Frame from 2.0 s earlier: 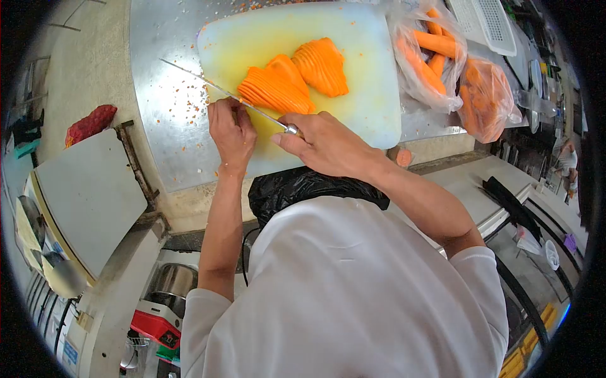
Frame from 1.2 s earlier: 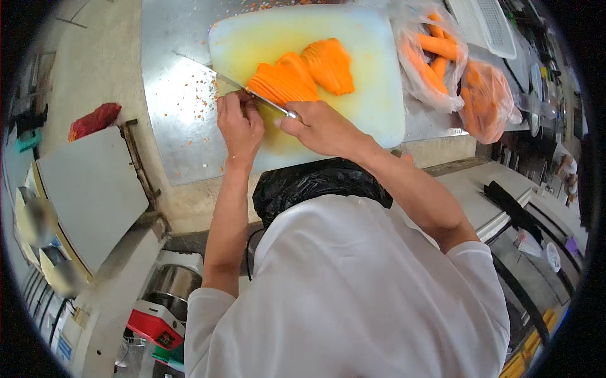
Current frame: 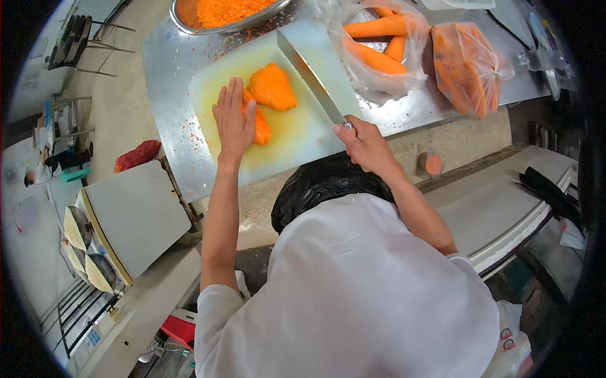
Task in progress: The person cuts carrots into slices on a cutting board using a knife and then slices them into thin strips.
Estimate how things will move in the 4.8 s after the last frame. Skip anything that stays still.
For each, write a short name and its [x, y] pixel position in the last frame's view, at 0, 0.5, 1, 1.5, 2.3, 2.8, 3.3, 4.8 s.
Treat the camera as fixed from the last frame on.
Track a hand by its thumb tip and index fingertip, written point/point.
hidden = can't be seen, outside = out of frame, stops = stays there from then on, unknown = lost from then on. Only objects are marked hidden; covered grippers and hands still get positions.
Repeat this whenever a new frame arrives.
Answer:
steel kitchen knife: [318, 87] [319, 89] [320, 86] [306, 81] [297, 83] [294, 88] [289, 89] [270, 77]
larger stack of carrot slices: [258, 121] [262, 125] [259, 122] [255, 125] [256, 136] stops
smaller stack of carrot slices: [272, 87] [272, 87] [272, 87] [272, 87] [279, 87] stops
left hand: [253, 102]/[238, 81] [257, 102]/[244, 87] [280, 142]/[254, 101] [258, 108]/[235, 85] [267, 89]/[263, 73] [270, 88]/[269, 69] [270, 88]/[269, 68] [267, 95]/[267, 74]
right hand: [336, 127]/[340, 122] [340, 127]/[343, 123] [335, 122]/[340, 126] [317, 124]/[329, 122] [313, 118]/[324, 117] [307, 118]/[315, 114] [304, 118]/[310, 118] [291, 107]/[301, 106]

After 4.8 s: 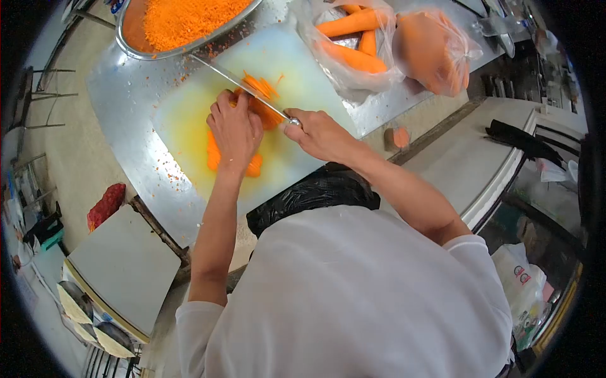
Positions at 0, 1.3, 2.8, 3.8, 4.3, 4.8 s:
steel kitchen knife: [253, 95] [257, 98] [248, 99] [248, 108] [246, 102] [241, 103]
left hand: [249, 115]/[245, 92] [248, 114]/[238, 94] [247, 122]/[242, 101] [245, 123]/[238, 103] [244, 124]/[239, 104] [244, 129]/[239, 106]
right hand: [285, 125]/[291, 121] [282, 128]/[292, 129] [277, 132]/[286, 131] [274, 147]/[287, 147] [272, 141]/[282, 138] [269, 140]/[279, 134]

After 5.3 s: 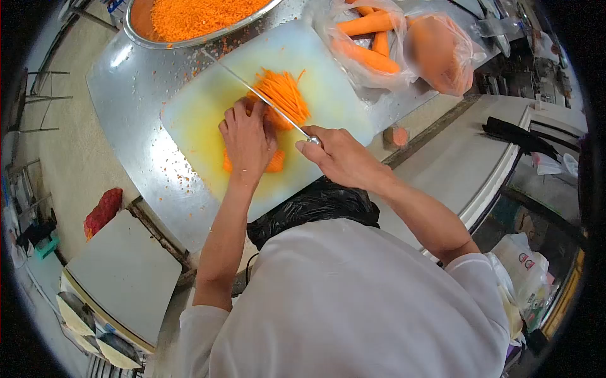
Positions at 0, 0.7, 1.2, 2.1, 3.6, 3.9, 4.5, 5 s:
steel kitchen knife: [267, 102] [264, 100] [267, 105] [259, 102] [254, 109] [259, 113] [249, 110] [249, 114]
left hand: [263, 125]/[257, 106] [262, 125]/[258, 105] [263, 124]/[257, 107] [257, 125]/[251, 104] [254, 124]/[249, 110] [250, 130]/[245, 115] [250, 127]/[244, 115] [251, 127]/[239, 115]
right hand: [301, 144]/[307, 141] [295, 137]/[302, 133] [295, 147]/[302, 143] [289, 142]/[297, 140] [281, 141]/[289, 142] [281, 147]/[290, 150] [273, 143]/[280, 141] [276, 150]/[282, 148]

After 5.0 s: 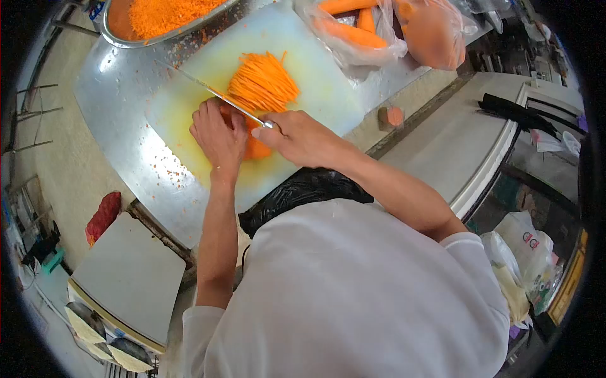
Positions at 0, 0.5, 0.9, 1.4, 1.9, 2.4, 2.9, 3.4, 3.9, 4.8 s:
steel kitchen knife: [229, 101] [222, 100] [228, 100] [228, 103] [231, 110] [232, 112] [235, 114] [235, 119] [234, 122] [234, 127]
larger stack of carrot slices: [256, 145] [249, 143] [247, 135] [255, 144] [252, 144] stops
left hand: [234, 115]/[222, 103] [233, 115]/[217, 102] [250, 125]/[216, 103] [231, 126]/[223, 109] [230, 124]/[224, 108] [228, 126]/[225, 109] [228, 126]/[221, 111] [229, 126]/[222, 113] [221, 129]/[215, 115] [223, 128]/[213, 119]
right hand: [258, 135]/[267, 133] [256, 133]/[264, 129] [257, 133]/[263, 133] [257, 136]/[264, 132] [260, 140]/[273, 149] [259, 143]/[275, 150] [259, 138]/[263, 135] [266, 152]/[272, 142] [270, 157]/[281, 156] [273, 159]/[279, 148]

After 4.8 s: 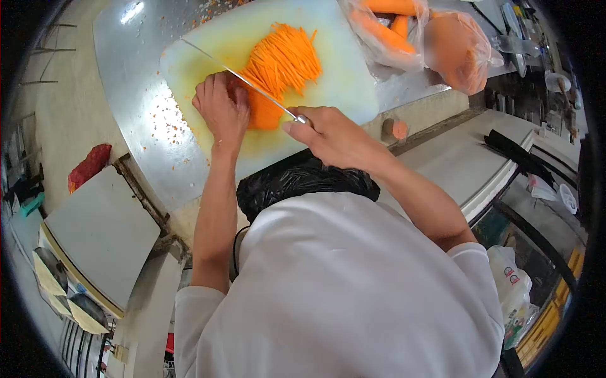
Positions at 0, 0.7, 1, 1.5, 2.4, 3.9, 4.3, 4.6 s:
steel kitchen knife: [252, 86] [248, 82] [242, 84] [248, 91] [248, 96] [234, 99] [240, 109] [237, 108]
larger stack of carrot slices: [260, 108] [260, 106] [261, 108] [261, 109] [258, 109] [252, 114] [251, 117] [249, 119]
left hand: [237, 89]/[230, 77] [237, 100]/[229, 85] [237, 99]/[228, 82] [236, 98]/[226, 85] [232, 97]/[222, 86] [238, 123]/[235, 103] [237, 121]/[235, 106] [232, 126]/[232, 111]
right hand: [285, 126]/[291, 120] [286, 124]/[290, 116] [282, 126]/[288, 123] [289, 133]/[295, 128] [285, 131]/[289, 123] [275, 135]/[277, 122] [281, 153]/[292, 150] [277, 151]/[286, 146]

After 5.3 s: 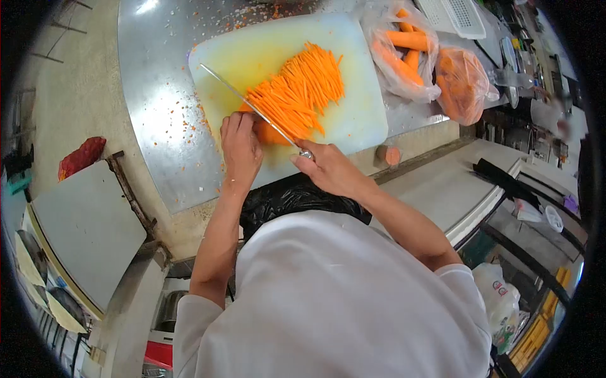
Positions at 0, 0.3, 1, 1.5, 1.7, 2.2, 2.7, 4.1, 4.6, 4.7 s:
steel kitchen knife: [261, 115] [264, 120] [256, 123] [250, 115] [250, 116] [251, 122] [245, 115] [245, 117] [248, 112] [250, 116]
larger stack of carrot slices: [268, 130] [267, 131] [261, 131] [248, 132] [249, 130] [256, 131] [254, 129] [257, 130] [262, 131] [264, 132]
left hand: [250, 135]/[255, 120] [247, 138]/[253, 121] [246, 135]/[250, 122] [226, 153]/[218, 139] [242, 148]/[233, 129] [240, 145]/[243, 123] [242, 147]/[243, 124] [245, 140]/[249, 129] [251, 142]/[252, 133] [250, 142]/[252, 132]
right hand: [294, 161]/[300, 156] [295, 163]/[299, 157] [291, 172]/[297, 164] [279, 162]/[287, 153] [277, 161]/[284, 143] [284, 172]/[289, 164] [275, 159]/[278, 147] [270, 157]/[274, 150] [278, 166]/[283, 166] [277, 163]/[281, 159]

